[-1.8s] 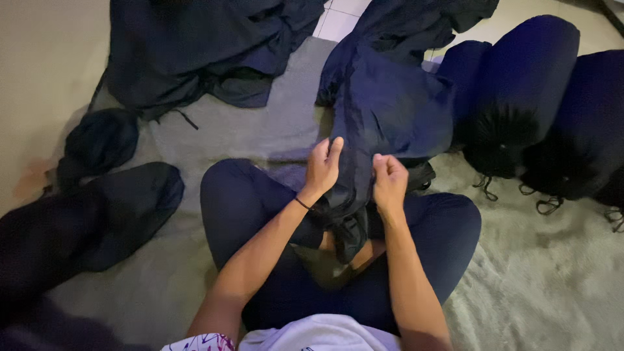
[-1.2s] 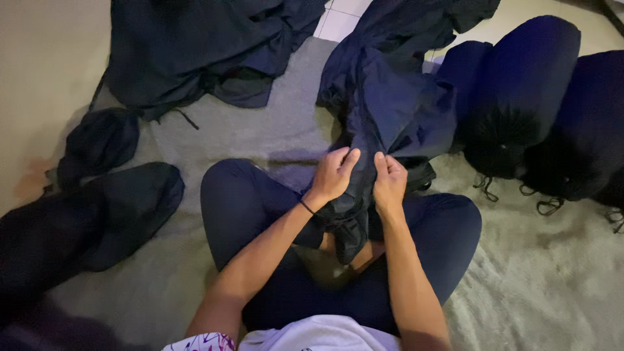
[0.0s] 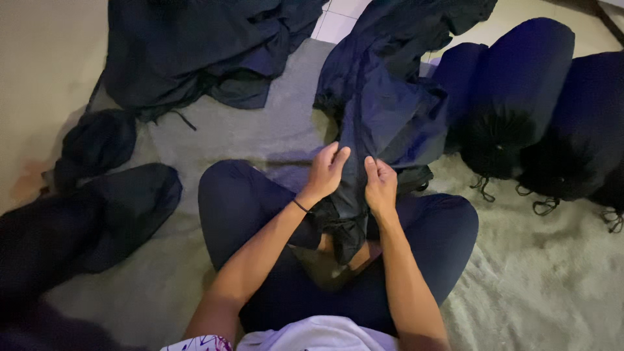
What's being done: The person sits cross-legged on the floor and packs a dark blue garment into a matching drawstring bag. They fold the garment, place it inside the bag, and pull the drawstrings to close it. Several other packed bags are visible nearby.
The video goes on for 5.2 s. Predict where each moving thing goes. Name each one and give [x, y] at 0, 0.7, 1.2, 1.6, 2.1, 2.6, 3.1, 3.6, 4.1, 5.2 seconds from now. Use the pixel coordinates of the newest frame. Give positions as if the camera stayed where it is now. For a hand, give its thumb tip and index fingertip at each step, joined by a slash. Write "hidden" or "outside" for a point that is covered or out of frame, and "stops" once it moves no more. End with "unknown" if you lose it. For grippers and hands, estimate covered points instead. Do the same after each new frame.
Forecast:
left hand: [346, 147]/[343, 162] [343, 145]/[343, 152] [350, 153]/[348, 162] [340, 141]/[337, 154] [344, 147]/[344, 163] [343, 147]/[342, 161] [341, 143]/[333, 160] [334, 139]/[335, 143] [356, 154]/[351, 159] [344, 143]/[339, 159]
right hand: [371, 158]/[371, 180] [362, 161]/[371, 183] [374, 157]/[378, 179] [398, 155]/[397, 173] [363, 161]/[364, 179] [377, 156]/[376, 173] [389, 155]/[389, 177] [363, 161]/[367, 180] [372, 160]/[375, 179] [399, 155]/[411, 161]

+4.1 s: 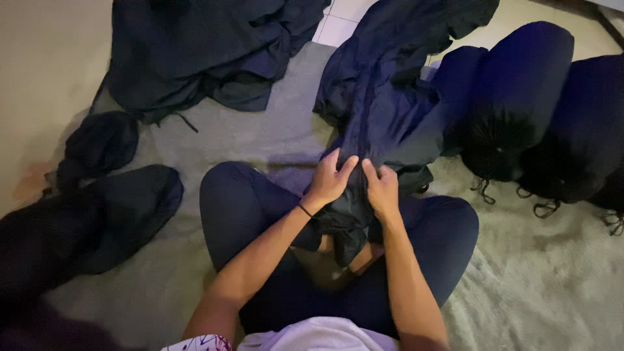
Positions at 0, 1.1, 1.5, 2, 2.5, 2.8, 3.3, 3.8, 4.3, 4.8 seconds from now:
left hand: [355, 155]/[351, 160] [343, 144]/[338, 160] [348, 147]/[341, 163] [348, 146]/[341, 163] [353, 150]/[347, 159] [346, 149]/[344, 163] [340, 143]/[337, 161] [364, 157]/[356, 166] [355, 154]/[348, 164] [343, 146]/[340, 160]
right hand: [372, 161]/[374, 180] [398, 156]/[410, 162] [372, 160]/[374, 178] [352, 171]/[359, 188] [369, 163]/[373, 176] [372, 161]/[376, 183] [356, 167]/[363, 187] [380, 157]/[382, 179] [375, 160]/[376, 179] [374, 162]/[377, 180]

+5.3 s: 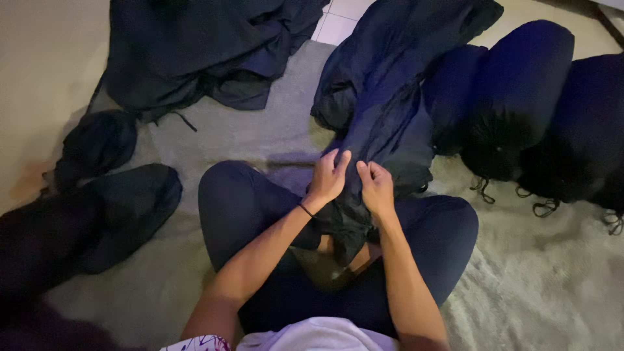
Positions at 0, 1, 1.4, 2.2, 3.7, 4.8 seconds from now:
left hand: [347, 150]/[344, 162] [347, 146]/[342, 166] [346, 144]/[344, 165] [331, 140]/[335, 150] [347, 148]/[345, 139] [340, 147]/[337, 154]
right hand: [362, 162]/[369, 183] [368, 159]/[367, 170] [367, 160]/[371, 184] [376, 161]/[374, 176] [390, 158]/[391, 157] [344, 187]/[342, 190]

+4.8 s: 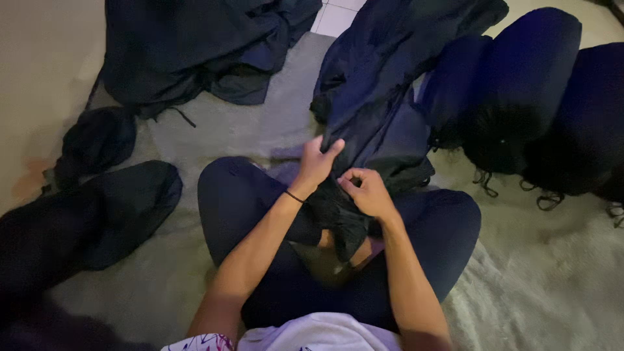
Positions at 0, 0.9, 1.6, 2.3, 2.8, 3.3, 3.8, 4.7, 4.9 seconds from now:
left hand: [340, 141]/[337, 148] [320, 124]/[311, 132] [336, 138]/[323, 140] [345, 141]/[341, 147] [345, 145]/[342, 151] [339, 138]/[332, 140] [350, 147]/[354, 154] [329, 138]/[317, 125] [343, 141]/[325, 143]
right hand: [344, 182]/[342, 184] [377, 162]/[380, 171] [349, 177]/[357, 184] [369, 159]/[356, 164] [382, 154]/[379, 178] [343, 170]/[351, 191] [367, 159]/[361, 173] [340, 171]/[352, 187] [332, 178]/[342, 194]

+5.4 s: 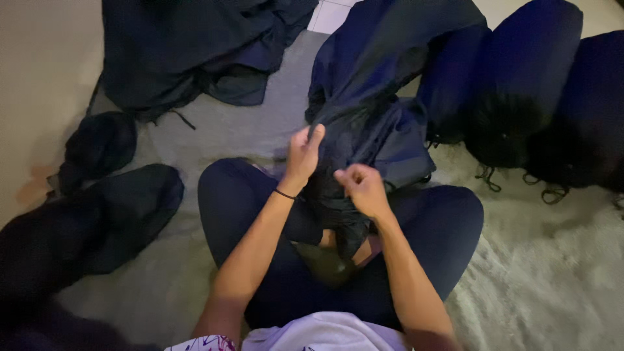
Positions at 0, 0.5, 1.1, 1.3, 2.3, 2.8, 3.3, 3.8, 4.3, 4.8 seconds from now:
dark blue garment: [367, 112] [362, 112] [367, 113] [367, 113] [366, 117] [368, 117] [365, 113] [368, 116] [368, 117] [361, 97]
left hand: [319, 125]/[321, 143] [310, 121]/[318, 131] [352, 149]/[352, 159] [334, 137]/[332, 153] [347, 133]/[335, 155] [335, 147]/[326, 153] [339, 135]/[330, 146] [330, 128]/[316, 154] [361, 183]/[333, 192] [342, 219]/[319, 201]
right hand: [339, 170]/[347, 185] [365, 157]/[363, 171] [385, 149]/[375, 159] [397, 154]/[386, 166] [404, 153]/[390, 160] [390, 151]/[403, 162] [334, 179]/[346, 179] [338, 183]/[347, 177] [402, 105]/[410, 108] [413, 41]/[414, 37]

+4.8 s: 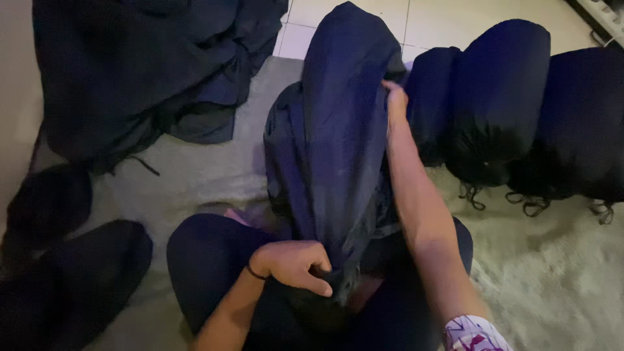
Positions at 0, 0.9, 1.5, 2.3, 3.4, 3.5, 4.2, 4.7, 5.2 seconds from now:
dark blue garment: [339, 146] [333, 185] [322, 186] [316, 189] [318, 190] [318, 190] [324, 187] stops
left hand: [332, 295]/[305, 272] [318, 217]/[311, 219] [294, 197]/[289, 198] [279, 195]/[280, 216] [269, 190]/[268, 213] [260, 189]/[262, 209] [308, 210]/[306, 223] [307, 208]/[300, 204] [288, 201]/[290, 197]
right hand: [385, 81]/[386, 76] [343, 174]/[344, 190] [333, 220]/[343, 230] [324, 253]/[333, 252] [311, 259]/[317, 257] [313, 262]/[332, 261] [350, 208]/[353, 226] [301, 251]/[320, 263] [332, 228]/[335, 248]

